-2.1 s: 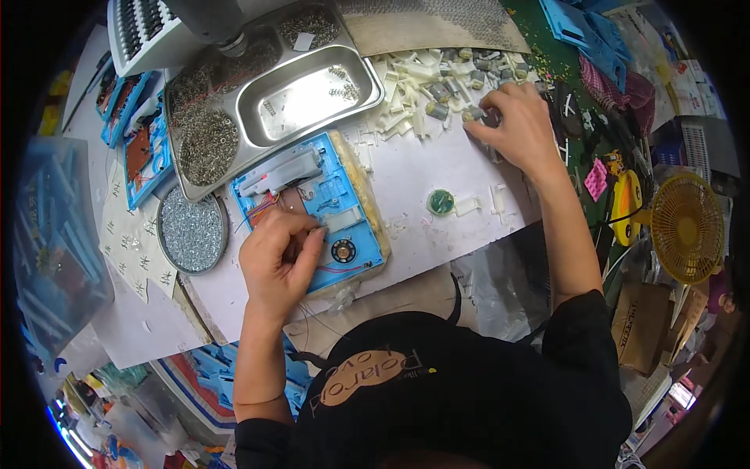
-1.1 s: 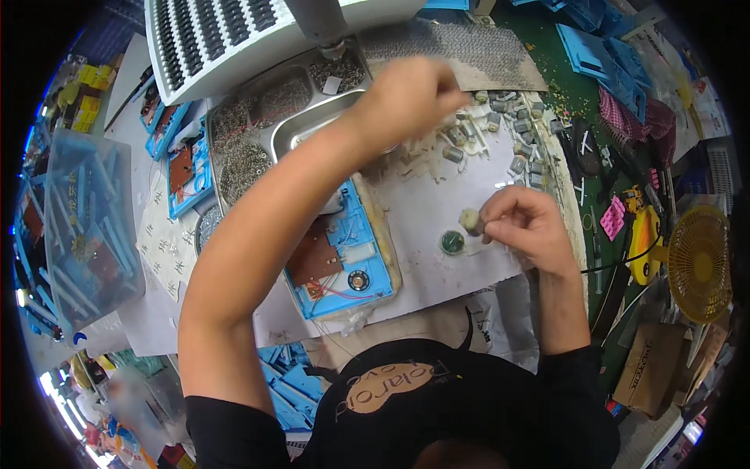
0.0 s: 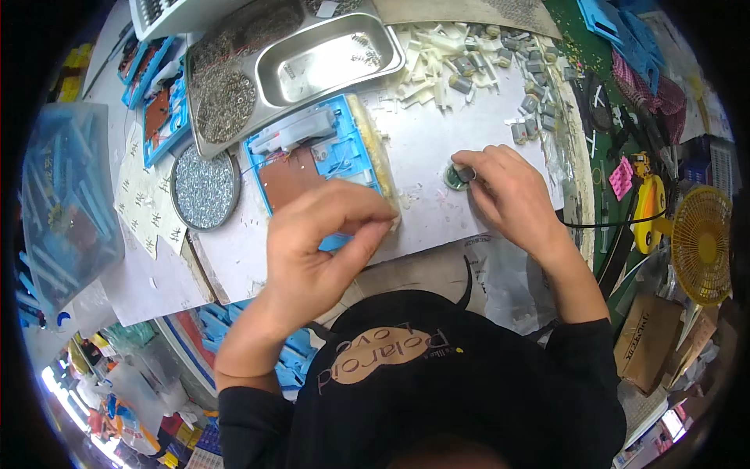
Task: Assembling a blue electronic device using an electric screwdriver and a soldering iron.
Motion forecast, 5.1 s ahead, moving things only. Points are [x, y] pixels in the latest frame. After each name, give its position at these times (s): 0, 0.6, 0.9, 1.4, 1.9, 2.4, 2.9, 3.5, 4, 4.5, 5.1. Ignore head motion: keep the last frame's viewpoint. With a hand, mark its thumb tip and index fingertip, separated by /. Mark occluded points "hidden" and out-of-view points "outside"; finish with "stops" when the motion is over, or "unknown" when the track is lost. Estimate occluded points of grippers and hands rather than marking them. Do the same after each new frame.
small grey motor: [464, 175] [397, 209] [394, 211] [387, 239] [385, 231] [431, 188] [353, 148] stops
small white plastic lever: [395, 220] [392, 232] [385, 230] [369, 238] [373, 233] [414, 187] [336, 159] [334, 158] hidden hidden hidden
left hand: [379, 226]/[387, 213] [384, 239]/[372, 218] [383, 244]/[365, 219] [365, 247]/[355, 238] [363, 244]/[354, 231] [348, 166]/[347, 150] [336, 222]/[334, 207] [295, 157]/[284, 145] [291, 214]/[270, 193] [328, 165]/[327, 151] [337, 161]/[334, 154]
right hand: [478, 182]/[462, 160] [405, 234]/[386, 188] [396, 232]/[384, 187] [388, 249]/[371, 227] [397, 243]/[381, 224] [434, 197]/[427, 175] [367, 156]/[360, 133] [364, 147]/[355, 122] [344, 156]/[341, 148] [344, 158]/[349, 148] [654, 155]/[646, 141]

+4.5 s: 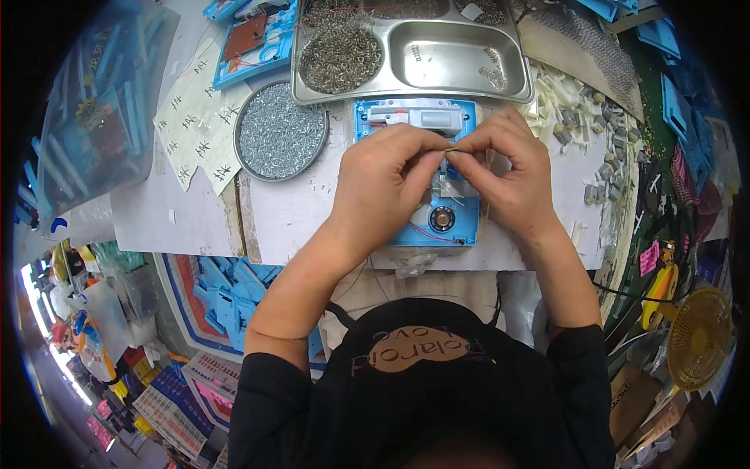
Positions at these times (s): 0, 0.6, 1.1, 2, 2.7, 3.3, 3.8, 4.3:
black soldering iron: hidden hidden [657, 282] [536, 239] [544, 237] [546, 236] [546, 236] [545, 227]
right hand: [454, 162]/[464, 155] [681, 246]/[678, 232] [657, 278]/[662, 265] [521, 241]/[534, 227] [534, 242]/[550, 229] [535, 241]/[552, 228] [536, 241]/[553, 227] [534, 232]/[550, 219]

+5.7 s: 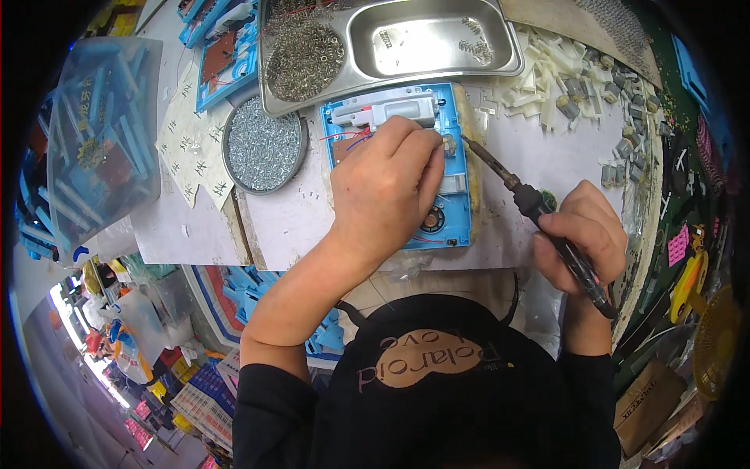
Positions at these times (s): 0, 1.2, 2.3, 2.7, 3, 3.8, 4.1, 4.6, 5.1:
black soldering iron: [543, 220] [543, 221] [544, 221] [544, 220] [549, 217] [444, 115] [444, 111] [517, 158] [498, 206]
left hand: [436, 151]/[436, 144] [437, 151]/[437, 144] [437, 152]/[437, 143] [416, 156]/[415, 138] [345, 163]/[345, 150] [402, 145]/[400, 131] [399, 147]/[394, 138] [393, 145]/[386, 143] [390, 143]/[383, 141]
right hand: [533, 229]/[544, 216] [534, 229]/[548, 216] [535, 230]/[548, 215] [536, 230]/[549, 214] [538, 226]/[551, 210] [420, 143]/[408, 84] [420, 135]/[409, 85] [491, 182]/[504, 144] [481, 209]/[486, 180]

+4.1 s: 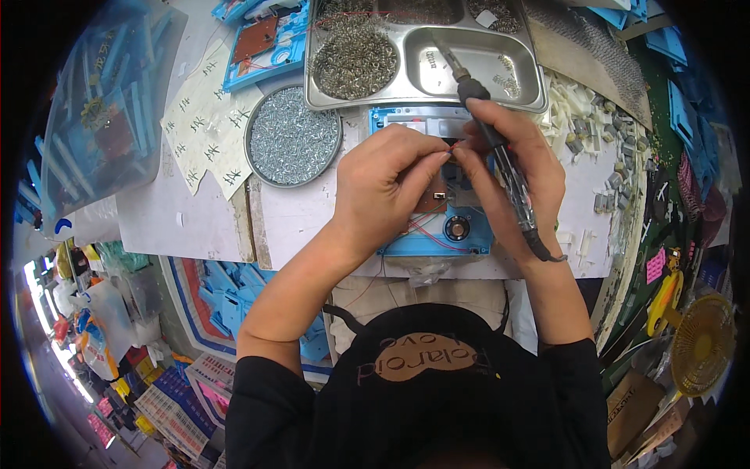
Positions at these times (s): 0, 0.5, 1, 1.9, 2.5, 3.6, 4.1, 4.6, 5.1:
black soldering iron: [492, 135] [547, 181] [527, 219] [531, 218] [525, 210] [523, 206] [529, 212] stops
left hand: [441, 160]/[437, 151] [432, 157]/[426, 155] stops
right hand: [464, 151]/[471, 107] [522, 198]/[541, 169] [510, 222]/[521, 196] [516, 219]/[524, 199] [509, 213]/[515, 189] [508, 210]/[517, 186] [514, 216]/[523, 192] [517, 216]/[526, 195] [519, 217]/[530, 194]

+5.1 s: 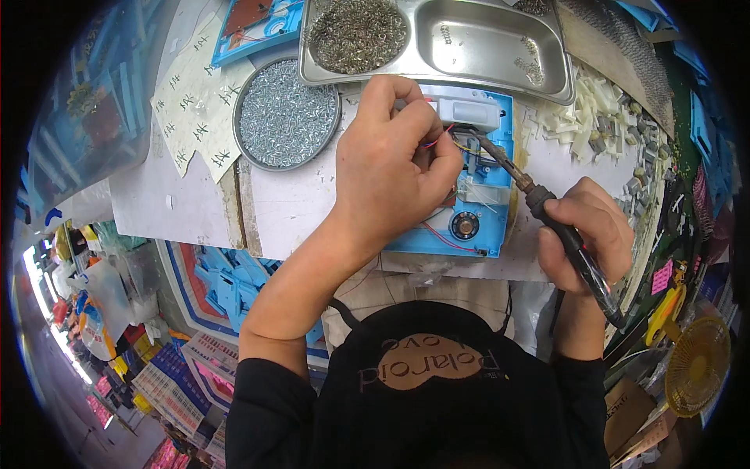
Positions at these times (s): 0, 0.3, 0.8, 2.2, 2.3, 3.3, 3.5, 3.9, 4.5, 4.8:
black soldering iron: [553, 220] [560, 220] [607, 226] [596, 220] [560, 189] [598, 218] [592, 269] [559, 264] [554, 263] [569, 265]
left hand: [440, 138]/[431, 139] [438, 137]/[437, 122] [426, 170]/[454, 109] [468, 184]/[468, 172] [467, 182]/[464, 171] [452, 200]/[459, 189] [446, 207]/[457, 199] stops
right hand: [537, 221]/[553, 199] [546, 225]/[564, 203] [593, 236]/[619, 214] [555, 218]/[580, 177] [525, 202]/[547, 151] [563, 228]/[587, 195] [588, 281]/[598, 246] [547, 270]/[548, 246] [541, 266]/[541, 245] [557, 271]/[562, 244]

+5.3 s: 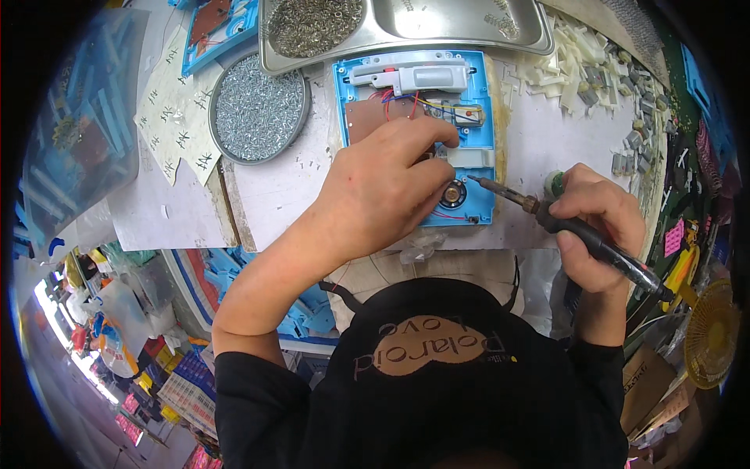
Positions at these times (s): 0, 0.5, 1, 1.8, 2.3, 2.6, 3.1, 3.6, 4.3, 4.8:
black soldering iron: [568, 227] [556, 226] [588, 230] [702, 253] [719, 243] hidden hidden hidden hidden hidden
left hand: [430, 183]/[443, 174] [428, 187]/[441, 176] [429, 191]/[440, 180] [407, 186]/[426, 171] [396, 179]/[420, 168] [395, 193]/[413, 172] [419, 169]/[431, 145] [425, 140]/[441, 119] [437, 142]/[454, 118] [441, 149]/[458, 120]
right hand: [558, 236]/[559, 206] [545, 231]/[540, 208] [576, 238]/[581, 207] [711, 283]/[713, 271] [717, 213]/[716, 207] [653, 203]/[652, 176] [475, 118]/[499, 115] [470, 112]/[499, 111] [475, 112]/[493, 99] [485, 116]/[504, 125]

